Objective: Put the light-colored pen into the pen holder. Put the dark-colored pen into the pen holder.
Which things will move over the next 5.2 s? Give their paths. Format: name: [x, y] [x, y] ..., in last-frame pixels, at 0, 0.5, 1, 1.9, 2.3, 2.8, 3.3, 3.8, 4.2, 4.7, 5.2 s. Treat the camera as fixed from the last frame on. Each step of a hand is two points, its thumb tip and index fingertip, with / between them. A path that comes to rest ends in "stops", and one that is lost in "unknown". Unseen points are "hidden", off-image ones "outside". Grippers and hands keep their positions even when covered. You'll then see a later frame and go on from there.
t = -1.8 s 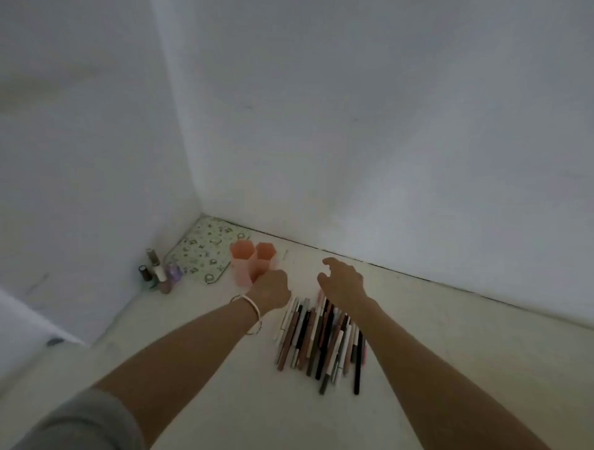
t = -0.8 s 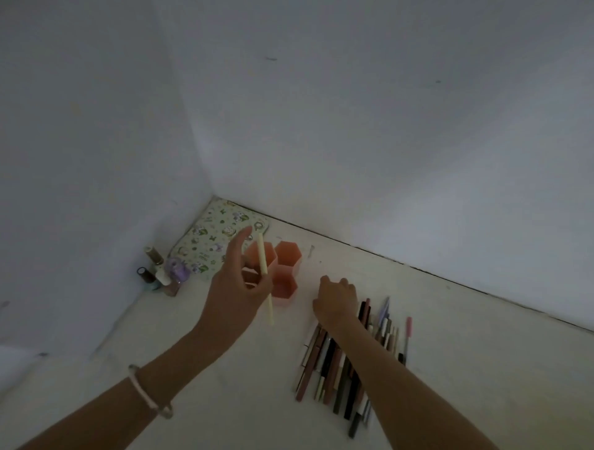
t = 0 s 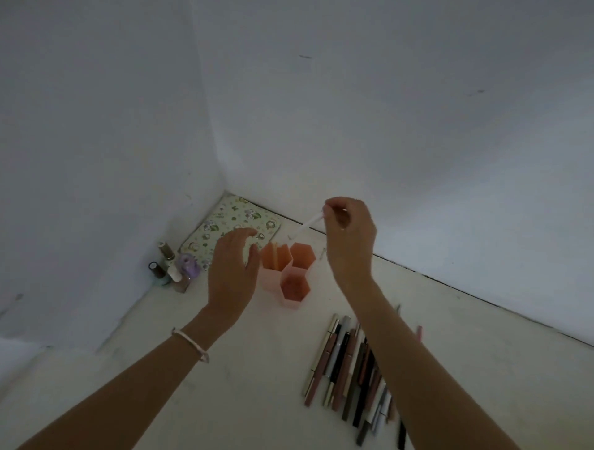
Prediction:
pale white pen: [309, 223] [265, 257] [265, 257] hidden hidden hidden hidden hidden hidden hidden hidden
beige metallic pen: [320, 354] [320, 354] [321, 351] [263, 255] [263, 255] [263, 255] hidden hidden hidden hidden hidden
light grey pen: [337, 346] [337, 346] [337, 346] [330, 245] [288, 253] [284, 262] [284, 262] [284, 262] [284, 262] hidden hidden
thin grey pen with silver tip: hidden hidden hidden [309, 362] [309, 362] [307, 332] [304, 290] [253, 225] hidden hidden hidden
reddish brown pencil: [321, 370] [321, 370] [321, 370] [321, 370] [321, 370] [321, 370] [314, 368] [325, 294] [303, 236] hidden hidden
thin black pencil: hidden hidden [327, 372] [327, 372] [327, 372] [327, 372] [327, 372] [327, 372] [327, 372] [327, 372] [317, 386]
left hand: [253, 246]/[254, 235] [314, 336]/[320, 330] [330, 329]/[326, 326] [255, 228]/[248, 208] [245, 293]/[249, 284] [325, 322]/[322, 309] [298, 262]/[300, 236] [245, 210]/[234, 185] [233, 255]/[237, 237] [336, 334]/[330, 321] [332, 332]/[336, 303]
right hand: [330, 210]/[327, 203] [358, 230]/[351, 217] [394, 286]/[384, 276] [358, 221]/[353, 217] [294, 243]/[290, 239] [377, 283]/[369, 267] [338, 327]/[336, 323] [346, 263]/[348, 260] [326, 224]/[330, 216] [369, 269]/[368, 244] [400, 296]/[395, 279]

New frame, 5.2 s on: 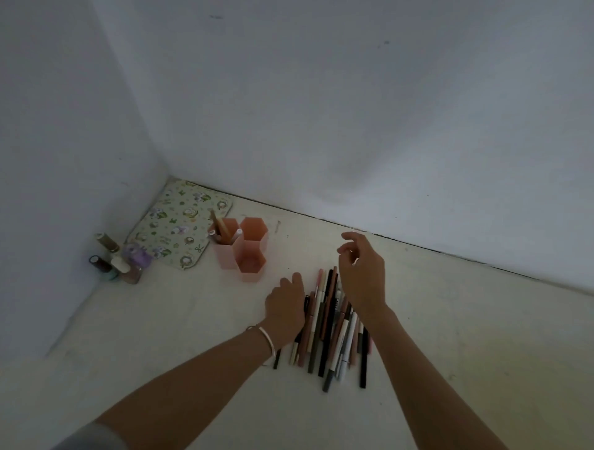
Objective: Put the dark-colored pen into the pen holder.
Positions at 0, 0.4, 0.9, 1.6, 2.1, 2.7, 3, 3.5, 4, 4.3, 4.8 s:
thin black pencil: [280, 348] [261, 298] [200, 210] [215, 234] [215, 234] hidden hidden hidden hidden hidden hidden
dusty pink pencil: hidden [311, 328] [300, 267] [226, 234] hidden hidden hidden hidden hidden hidden hidden
black pen with gold cap: [299, 334] [299, 334] [299, 334] [299, 334] [290, 338] [262, 239] [253, 239] [213, 226] [216, 233] stops
rose brown pencil with silver tip: hidden [297, 332] [297, 332] [297, 332] [297, 332] [297, 332] [297, 325] [277, 209] [227, 236] hidden hidden
left hand: [293, 298]/[294, 271] [271, 271]/[271, 250] [193, 196]/[173, 170] [214, 261]/[222, 258] [300, 305]/[291, 289] [274, 216]/[269, 196] [262, 214]/[256, 193] [213, 221]/[209, 210] [216, 249]/[222, 248] [305, 288]/[306, 282] [320, 280]/[311, 282]
right hand: [348, 253]/[342, 238] [317, 295]/[317, 280] [318, 237]/[313, 235] [231, 221]/[232, 218] [348, 243]/[338, 225] [315, 289]/[313, 285] [300, 291]/[299, 289] [306, 189]/[310, 177] [234, 226]/[228, 223] [345, 233]/[336, 214] [379, 268]/[368, 258]

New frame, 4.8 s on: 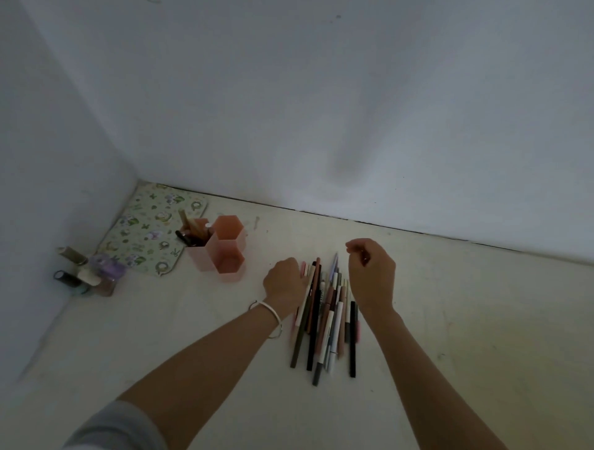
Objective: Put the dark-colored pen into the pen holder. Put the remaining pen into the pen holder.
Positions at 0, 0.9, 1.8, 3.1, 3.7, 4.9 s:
pink and white pen: [299, 302] [244, 229] [185, 214] [180, 233] stops
cream and beige pen: [305, 295] [277, 296] [251, 179] hidden hidden hidden
olive brown pencil: [301, 334] [301, 334] [301, 334] hidden [275, 272] [167, 215]
slim gold pencil: hidden hidden [292, 305] [292, 305] [292, 305] [263, 201]
left hand: [303, 273]/[295, 276] [249, 203]/[246, 201] [179, 210]/[180, 200] [296, 300]/[294, 292] [282, 239]/[285, 222] [170, 191]/[168, 185]
right hand: [359, 255]/[347, 247] [293, 270]/[298, 271] [260, 173]/[282, 145] [356, 259]/[350, 238] [348, 255]/[341, 241] [292, 185]/[297, 161]

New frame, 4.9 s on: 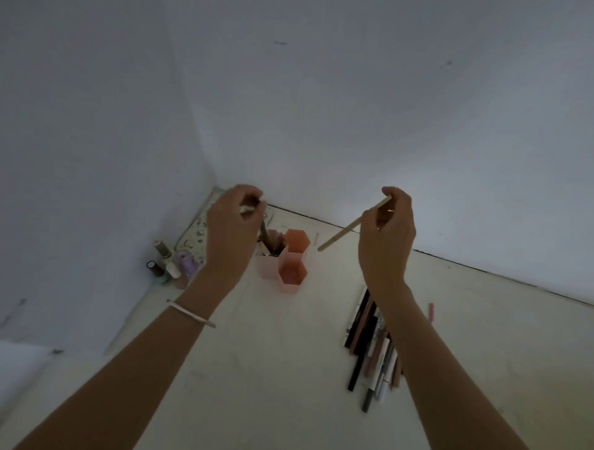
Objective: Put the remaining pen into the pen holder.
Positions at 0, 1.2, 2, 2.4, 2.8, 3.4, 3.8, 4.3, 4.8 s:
slim white pen: [356, 311] [344, 303] [340, 257] [297, 229] [262, 215] hidden hidden hidden hidden
black pen: [357, 318] [357, 318] [357, 318] [355, 324] [347, 226] [296, 221] hidden hidden hidden
copper brown pencil: [362, 325] [362, 325] [362, 325] [362, 325] [362, 325] [362, 325] [366, 317] [370, 310] [366, 245]
left hand: [261, 204]/[261, 198] [330, 298]/[328, 289] [343, 268]/[340, 220] [298, 227]/[286, 175] [263, 219]/[264, 190] [245, 218]/[253, 202] [303, 243]/[310, 235] [370, 314]/[361, 305] [364, 242]/[362, 225]
right hand: [375, 211]/[382, 189] [459, 293]/[447, 270] [396, 284]/[388, 273] [361, 289]/[360, 283] [360, 215]/[372, 197] [298, 216]/[303, 201] [357, 242]/[348, 208] [448, 282]/[436, 262] [399, 289]/[394, 280]

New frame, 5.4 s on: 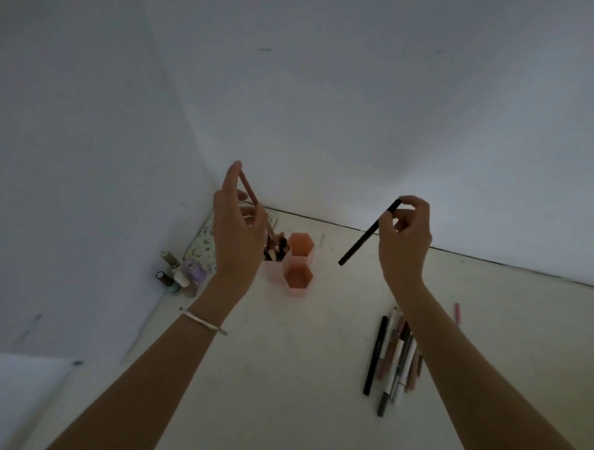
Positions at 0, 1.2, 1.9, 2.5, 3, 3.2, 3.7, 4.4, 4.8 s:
thick black pen: [375, 355] [362, 349] [340, 275] [253, 215] hidden hidden hidden hidden hidden
lavender pen: hidden hidden [395, 297] [389, 189] [321, 216] [301, 227] hidden hidden hidden
short white pencil with clear cap: [389, 332] [389, 332] [389, 332] [389, 332] hidden hidden hidden [383, 284] [345, 234]
left hand: [259, 203]/[236, 162] [369, 323]/[360, 307] [346, 268]/[343, 224] [250, 216]/[236, 181] [242, 224]/[249, 220] [229, 225]/[230, 209] [329, 272]/[333, 266] [385, 296]/[377, 251] [344, 246]/[342, 201]
right hand: [387, 216]/[398, 201] [427, 239]/[421, 210] [408, 284]/[409, 281] [418, 171]/[428, 154] [341, 204]/[349, 188] [313, 215]/[318, 199] [370, 239]/[364, 212] [445, 278]/[441, 267] [423, 275]/[422, 276]

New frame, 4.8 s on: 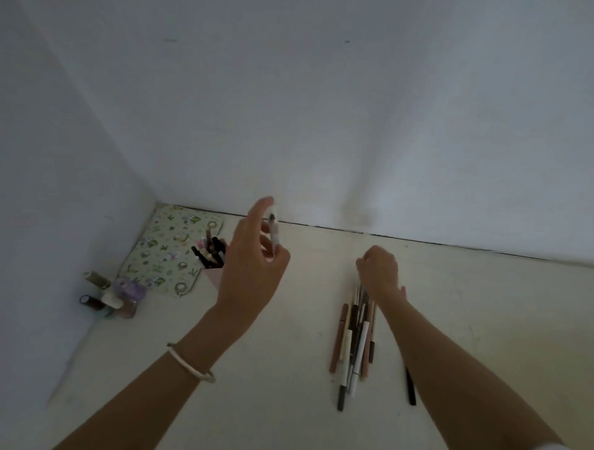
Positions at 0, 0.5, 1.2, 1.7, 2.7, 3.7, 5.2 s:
short white pencil with clear cap: [274, 234] [239, 227] hidden hidden hidden hidden hidden
slim grey pen: [361, 295] [333, 194] [268, 221] [237, 234] [237, 234] [237, 234] hidden
brown pen with silver rings: [339, 338] [339, 338] [339, 338] [325, 321] [227, 216] hidden hidden
pink and silver pen: [403, 321] [403, 321] [403, 321] [403, 321] [369, 197] [253, 229] [253, 229]
pale yellow pen: hidden [338, 326] [338, 326] [338, 326] [338, 326] [338, 326] [228, 209]
long black pen: [410, 382] [410, 382] [410, 382] [410, 382] [410, 382] [410, 382] [327, 227]
left hand: [280, 245]/[272, 199] [233, 218]/[232, 198] [261, 228]/[264, 217] [326, 310]/[322, 297] [229, 203]/[225, 175] [320, 280]/[322, 272] [233, 218]/[230, 192]
right hand: [368, 263]/[368, 265] [368, 155]/[364, 148] [298, 212]/[290, 190] [397, 235]/[386, 229] [390, 183]/[398, 160] [371, 226]/[357, 205] [345, 211]/[353, 183]

